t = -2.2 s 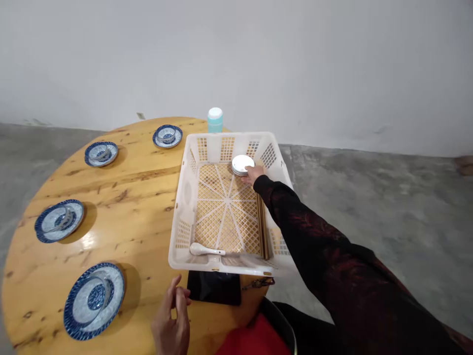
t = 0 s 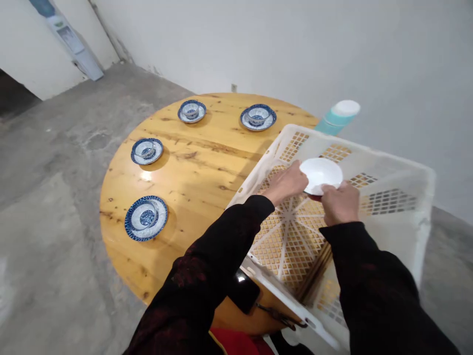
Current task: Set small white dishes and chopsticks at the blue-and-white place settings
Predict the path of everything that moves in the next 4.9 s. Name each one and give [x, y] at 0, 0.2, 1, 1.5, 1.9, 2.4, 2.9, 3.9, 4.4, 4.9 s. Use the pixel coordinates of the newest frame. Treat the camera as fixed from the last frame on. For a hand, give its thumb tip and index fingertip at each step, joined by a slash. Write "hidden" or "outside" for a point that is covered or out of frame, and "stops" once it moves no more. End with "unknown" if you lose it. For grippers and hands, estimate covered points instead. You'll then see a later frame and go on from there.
small white dish: [321, 179] [331, 177] [187, 330] outside outside outside outside [73, 271] [111, 211] [150, 179]

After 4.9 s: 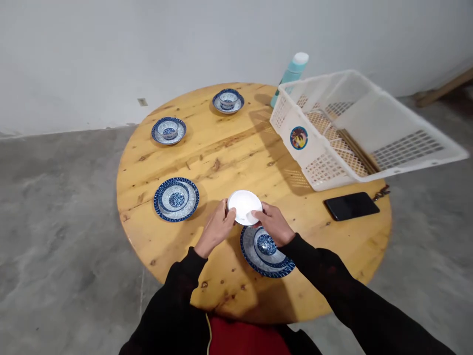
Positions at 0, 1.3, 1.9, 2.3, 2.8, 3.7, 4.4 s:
small white dish: [245, 207] hidden [224, 160] [229, 150] [327, 217] [320, 238] [321, 245]

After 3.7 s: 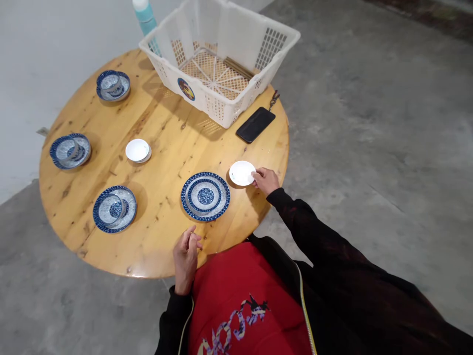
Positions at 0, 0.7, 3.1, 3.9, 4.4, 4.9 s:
small white dish: [137, 149] [137, 149] hidden [157, 212] [151, 212] [152, 213]
left hand: [194, 234]/[196, 228] [206, 248]/[205, 246] [104, 264]/[117, 256] [144, 232]/[151, 216] stops
right hand: [252, 173]/[250, 175] [245, 219]/[243, 224] unknown

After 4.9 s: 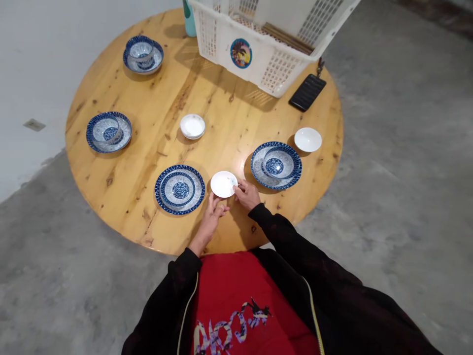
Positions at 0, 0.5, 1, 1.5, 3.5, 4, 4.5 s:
small white dish: [192, 125] [192, 125] [192, 125] [192, 125] [192, 133] [168, 148] [143, 164]
left hand: [225, 203]/[215, 188] [226, 205]/[215, 190] [218, 219]/[217, 210] [204, 241]/[204, 234] [124, 211]/[135, 208] [106, 189]/[117, 189] [102, 164]/[116, 166]
right hand: [234, 187]/[231, 185] [234, 189]/[231, 186] [242, 196]/[240, 197] [226, 222]/[222, 223] [199, 139]/[201, 142] unknown

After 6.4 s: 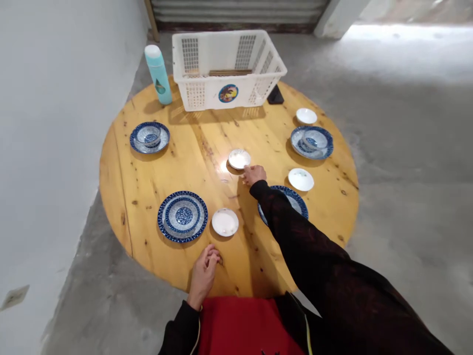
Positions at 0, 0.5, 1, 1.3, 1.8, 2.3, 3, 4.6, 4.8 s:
small white dish: [239, 159] [229, 191] [200, 282] [211, 323] [181, 343] [76, 352] [92, 238] [154, 164] [153, 164]
left hand: [216, 254]/[216, 247] [214, 256]/[217, 246] [202, 276]/[207, 270] [209, 317]/[209, 302] [183, 337]/[184, 322] [85, 348]/[100, 317] [94, 242]/[105, 231] [153, 168]/[156, 167] [151, 168]/[155, 167]

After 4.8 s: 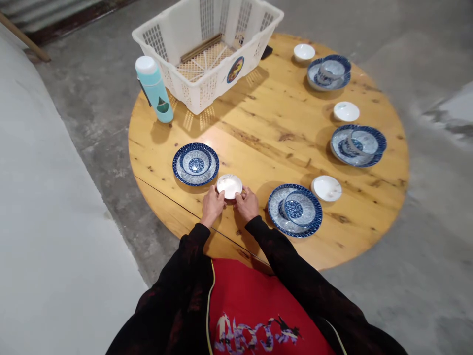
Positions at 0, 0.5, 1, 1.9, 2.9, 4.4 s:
left hand: [222, 192]/[221, 189] [222, 192]/[220, 188] [222, 191]/[219, 188] [227, 237]/[229, 236] [256, 255]/[251, 249] [439, 293]/[429, 290]

